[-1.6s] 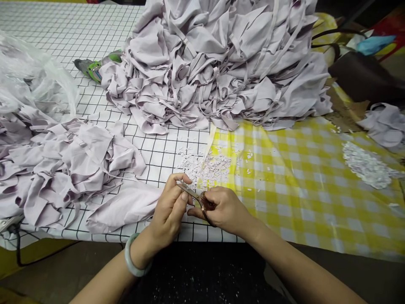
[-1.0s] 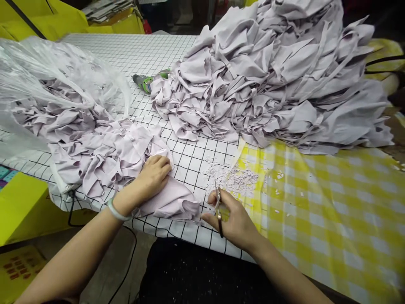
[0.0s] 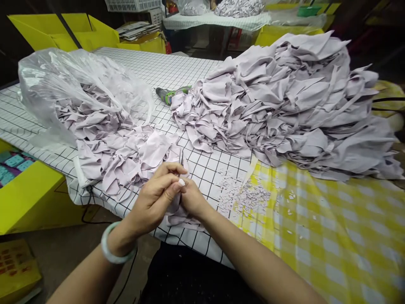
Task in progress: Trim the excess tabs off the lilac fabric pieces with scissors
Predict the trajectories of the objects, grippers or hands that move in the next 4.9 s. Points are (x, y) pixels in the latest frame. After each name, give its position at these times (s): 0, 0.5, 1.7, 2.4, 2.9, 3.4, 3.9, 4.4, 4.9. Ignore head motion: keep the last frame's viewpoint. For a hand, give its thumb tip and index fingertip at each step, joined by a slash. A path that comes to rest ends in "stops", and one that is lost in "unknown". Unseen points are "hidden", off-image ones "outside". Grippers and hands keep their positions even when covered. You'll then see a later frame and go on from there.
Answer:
metal scissors: (181, 162) (208, 210) (220, 214) (255, 210) (194, 195) (192, 193) (206, 216) (212, 216) (220, 205)
lilac fabric piece: (179, 207) (169, 198) (179, 198) (192, 204) (179, 211) (181, 208) (169, 202) (174, 200) (181, 195)
left hand: (180, 184)/(186, 195) (192, 196)/(198, 209) (208, 206)/(215, 218) (189, 201)/(188, 206) (176, 209)/(189, 210) (179, 202)/(193, 212) (192, 204)/(205, 219) (199, 208)/(206, 226) (197, 205)/(199, 224)
right hand: (165, 186)/(172, 189) (194, 226)/(217, 225) (207, 226)/(233, 232) (240, 213)/(248, 210) (182, 200)/(190, 196) (173, 207)/(183, 200) (197, 236)/(216, 226) (201, 234)/(223, 229) (213, 210)/(230, 218)

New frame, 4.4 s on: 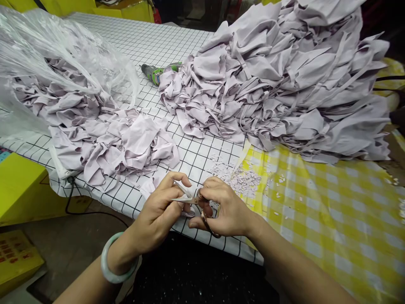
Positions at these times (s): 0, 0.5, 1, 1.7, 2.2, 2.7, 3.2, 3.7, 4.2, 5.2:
metal scissors: (197, 203) (208, 192) (176, 206) (221, 111) (151, 143) (174, 141) (181, 166) (177, 174) (164, 154) (210, 205)
lilac fabric piece: (155, 189) (164, 183) (164, 207) hidden hidden hidden hidden hidden hidden hidden
lilac fabric piece: hidden hidden hidden hidden (137, 136) (137, 136) (144, 153) (157, 163) (138, 170) (149, 198)
left hand: (183, 197)/(189, 214) (181, 193)/(184, 212) (170, 208)/(179, 197) (208, 165)/(218, 161) (133, 156)/(134, 146) (108, 157)/(120, 151) (154, 191)/(160, 191) (160, 194)/(169, 199) (116, 189)/(135, 197) (196, 193)/(198, 213)
right hand: (185, 223)/(209, 215) (199, 198)/(217, 204) (178, 213)/(175, 205) (210, 111)/(219, 108) (149, 153)/(153, 146) (160, 147)/(168, 145) (163, 175)/(174, 177) (169, 182)/(170, 174) (141, 170)/(148, 164) (196, 221)/(220, 219)

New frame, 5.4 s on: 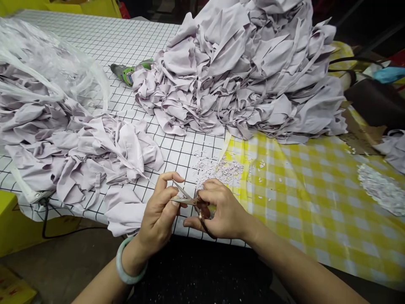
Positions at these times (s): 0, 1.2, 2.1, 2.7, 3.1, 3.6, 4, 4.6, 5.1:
metal scissors: (196, 204) (222, 196) (171, 143) (202, 174) (165, 184) (163, 171) (162, 164) (149, 173) (157, 184)
lilac fabric piece: (125, 211) (148, 205) (137, 162) (144, 172) (139, 180) (147, 183) (150, 178) (138, 192) (142, 206)
left hand: (178, 198)/(184, 214) (207, 188)/(210, 202) (117, 154)/(118, 150) (121, 202)/(124, 203) (119, 206)/(119, 208) (126, 217)/(130, 211) (141, 206)/(141, 207) (135, 211)/(142, 215) (129, 190)/(143, 199)
right hand: (182, 224)/(206, 216) (211, 199)/(233, 210) (152, 153)/(161, 147) (180, 176)/(189, 168) (149, 198)/(154, 188) (144, 190)/(154, 180) (149, 170)/(156, 156) (142, 194)/(143, 187) (134, 205)/(145, 192)

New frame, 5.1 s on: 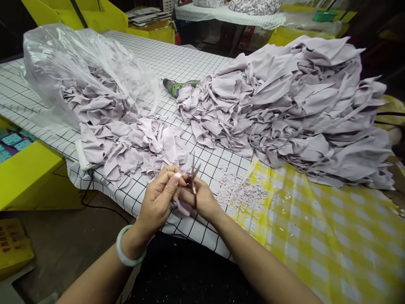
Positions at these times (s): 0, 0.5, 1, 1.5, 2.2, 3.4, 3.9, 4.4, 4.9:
metal scissors: (192, 181) (220, 205) (221, 207) (225, 208) (267, 214) (181, 150) (190, 160) (193, 170) (186, 138)
lilac fabric piece: (180, 194) (183, 188) (186, 188) (189, 188) (198, 187) hidden hidden hidden hidden
lilac fabric piece: hidden hidden hidden hidden hidden (166, 148) (172, 155) (171, 157) (160, 161)
left hand: (178, 177)/(185, 188) (205, 193)/(212, 205) (210, 196)/(220, 206) (213, 198)/(218, 211) (205, 204)/(204, 210) (157, 158)/(166, 148) (163, 192)/(176, 183) (162, 153)/(160, 160) (139, 168)/(140, 173)
right hand: (173, 192)/(179, 185) (205, 218)/(224, 218) (207, 217)/(228, 220) (212, 215)/(234, 225) (245, 213)/(260, 213) (173, 156)/(178, 152) (186, 168)/(188, 160) (182, 176)/(189, 172) (160, 148)/(165, 146)

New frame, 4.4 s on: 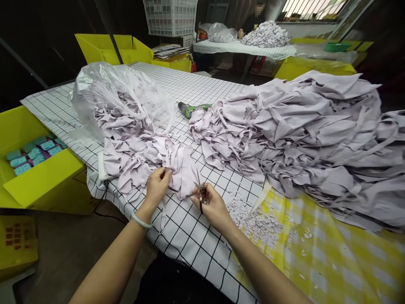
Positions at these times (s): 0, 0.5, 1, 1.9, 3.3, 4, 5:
metal scissors: (201, 192) (197, 163) (216, 165) (214, 222) (249, 250) (273, 255) (210, 192)
lilac fabric piece: (181, 176) (171, 183) (188, 190) (192, 215) (203, 212) (197, 210) (199, 229)
left hand: (173, 171)/(171, 178) (152, 188)/(152, 192) (162, 198)/(166, 197) (194, 199)/(199, 214) (247, 232)/(248, 249) (223, 244)/(220, 248) (197, 207)/(202, 214)
right hand: (190, 198)/(198, 193) (173, 172)/(177, 168) (195, 173)/(200, 171) (195, 231)/(204, 225) (235, 255)/(258, 273) (251, 255)/(257, 251) (202, 199)/(202, 192)

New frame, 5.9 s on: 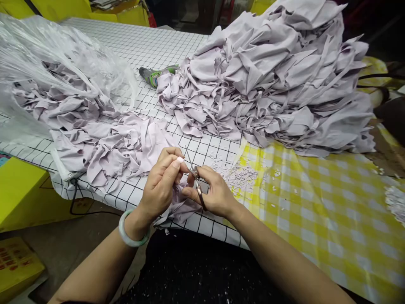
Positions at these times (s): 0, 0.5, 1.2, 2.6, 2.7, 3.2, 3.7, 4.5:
metal scissors: (196, 177) (200, 172) (208, 177) (234, 195) (236, 197) (185, 203) (216, 100) (180, 204)
lilac fabric piece: (180, 201) (183, 201) (194, 207) (190, 183) (192, 183) (177, 190) hidden hidden
lilac fabric piece: hidden hidden hidden hidden hidden (158, 147) (158, 147) (169, 170)
left hand: (178, 158)/(184, 177) (181, 163)/(189, 178) (193, 162)/(199, 181) (229, 182)/(229, 196) (230, 183)/(231, 198) (179, 200)/(182, 182) (160, 141)/(161, 130) (155, 166)/(166, 163)
right hand: (178, 189)/(193, 187) (185, 184)/(204, 185) (193, 188)/(215, 191) (219, 198)/(242, 210) (225, 198)/(245, 211) (192, 207)/(187, 204) (202, 102)/(211, 96) (185, 206)/(183, 204)

